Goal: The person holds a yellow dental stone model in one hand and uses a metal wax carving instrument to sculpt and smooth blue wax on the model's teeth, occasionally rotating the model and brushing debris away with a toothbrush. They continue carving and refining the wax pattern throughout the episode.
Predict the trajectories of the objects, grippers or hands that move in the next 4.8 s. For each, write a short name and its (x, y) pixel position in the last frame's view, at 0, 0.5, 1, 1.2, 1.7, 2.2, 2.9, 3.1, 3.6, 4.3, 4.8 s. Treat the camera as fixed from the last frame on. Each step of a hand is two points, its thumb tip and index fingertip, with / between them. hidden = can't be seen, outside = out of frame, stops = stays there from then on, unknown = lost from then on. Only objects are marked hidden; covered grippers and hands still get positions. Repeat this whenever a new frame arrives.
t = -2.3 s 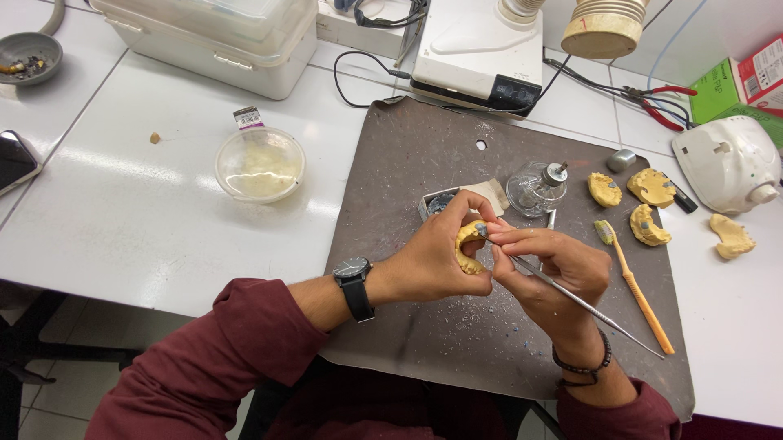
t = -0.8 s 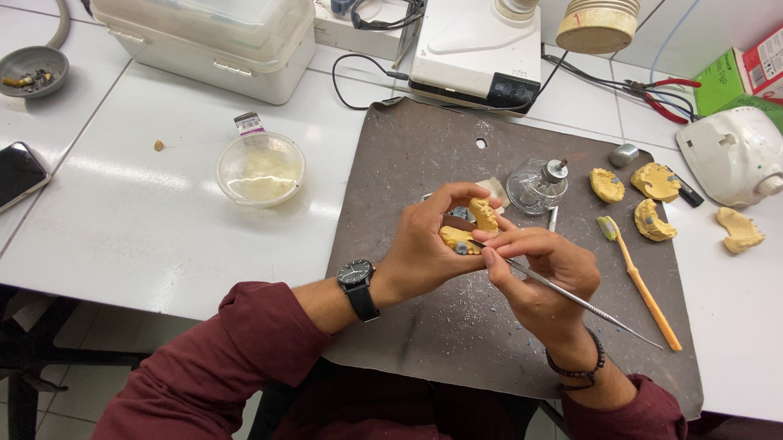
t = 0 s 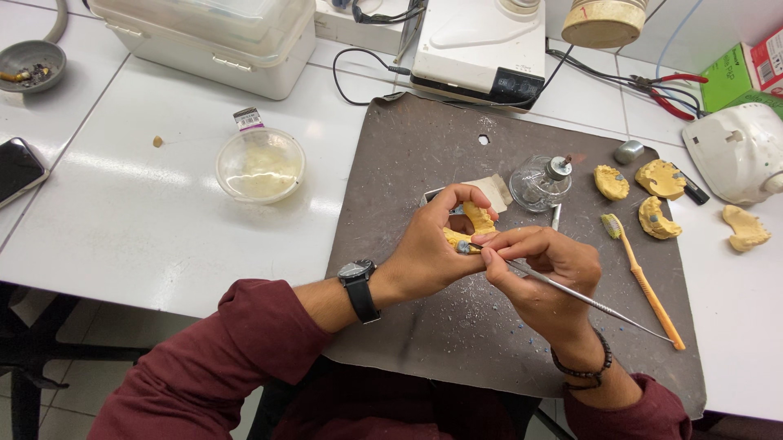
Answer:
yellow dental arch model with blue wax: (471, 231) (471, 230) (473, 228) (472, 227) (478, 243) (484, 261) (448, 313) (450, 315) (486, 251) (487, 258) (492, 273)
metal wax carving instrument: (570, 293) (566, 297) (564, 307) (564, 306) (572, 288) (627, 281) (622, 291) (620, 292) (587, 283) (593, 281) (597, 292)
left hand: (500, 258)/(488, 206) (500, 257)/(487, 208) (501, 259)/(488, 199) (504, 258)/(491, 197) (491, 269)/(516, 203) (489, 295)/(524, 241) (412, 316)/(450, 316) (413, 321)/(462, 318) (515, 278)/(498, 209) (521, 291)/(506, 209) (514, 284)/(525, 229)
right hand: (489, 254)/(500, 255) (484, 260)/(493, 263) (488, 259)/(500, 258) (491, 253)/(505, 253) (500, 255)/(505, 247) (557, 230)/(566, 235) (561, 245)/(571, 247) (564, 246)/(571, 247) (516, 247)/(532, 217) (513, 245)/(517, 227) (519, 275)/(537, 250)

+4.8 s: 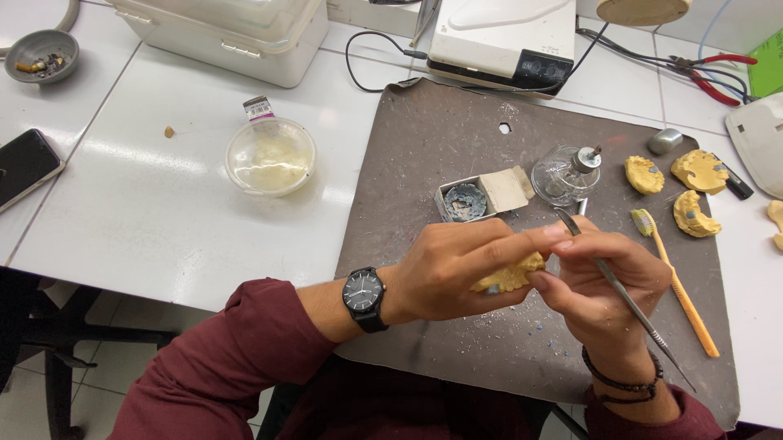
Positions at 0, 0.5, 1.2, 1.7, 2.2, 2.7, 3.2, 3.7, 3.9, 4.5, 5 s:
yellow dental arch model with blue wax: (510, 274) (505, 281) (506, 242) (502, 236) (500, 236) (498, 236) stops
metal wax carving instrument: (625, 297) (622, 304) (645, 304) (614, 322) (613, 325) (608, 328) stops
left hand: (533, 286)/(548, 229) (522, 285)/(559, 292) (526, 263)/(512, 203) (530, 261)/(511, 193) (528, 260)/(508, 195) (528, 260)/(505, 194) stops
right hand: (539, 275)/(559, 249) (535, 288)/(552, 268) (573, 255)/(568, 231) (530, 268)/(548, 274) (526, 267)/(544, 274) (522, 266)/(538, 275) stops

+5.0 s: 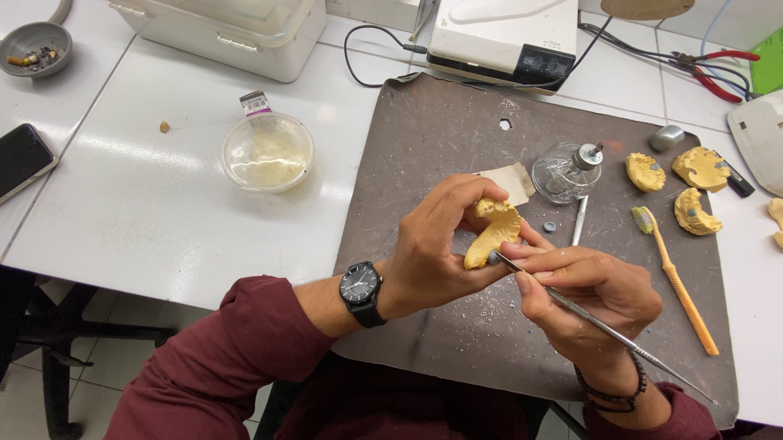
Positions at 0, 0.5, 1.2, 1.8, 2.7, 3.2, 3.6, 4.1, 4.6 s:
metal wax carving instrument: (603, 326) (599, 328) (608, 325) (605, 322) (689, 289) (597, 294) (604, 287) (609, 300) (598, 298)
left hand: (523, 255)/(502, 188) (523, 253)/(502, 189) (524, 254)/(513, 196) (523, 254)/(512, 196) (515, 263)/(520, 185) (495, 262)/(514, 213) (498, 263)/(529, 198) (481, 279)/(525, 220) (491, 275)/(517, 218)
right hand: (520, 268)/(535, 276) (517, 271)/(532, 279) (521, 269)/(535, 273) (516, 268)/(529, 272) (670, 231)/(624, 183) (518, 251)/(533, 218) (524, 253)/(552, 221) (527, 266)/(558, 235) (520, 276)/(550, 239)

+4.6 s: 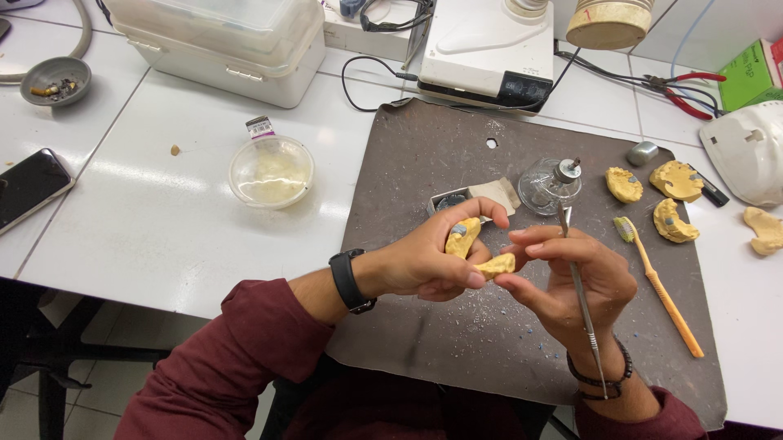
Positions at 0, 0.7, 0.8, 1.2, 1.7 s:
yellow dental arch model with blue wax: (477, 252) (450, 301) (454, 294) (476, 289) (477, 235)
metal wax carving instrument: (582, 301) (579, 322) (580, 319) (596, 305) (577, 297)
left hand: (481, 281)/(505, 228) (415, 290)/(476, 316) (421, 284)/(480, 313) (470, 316)/(493, 275) (501, 269)/(487, 209)
right hand: (509, 282)/(536, 246) (499, 322)/(519, 285) (503, 315)/(520, 277) (557, 258)/(542, 242) (524, 244)/(517, 236)

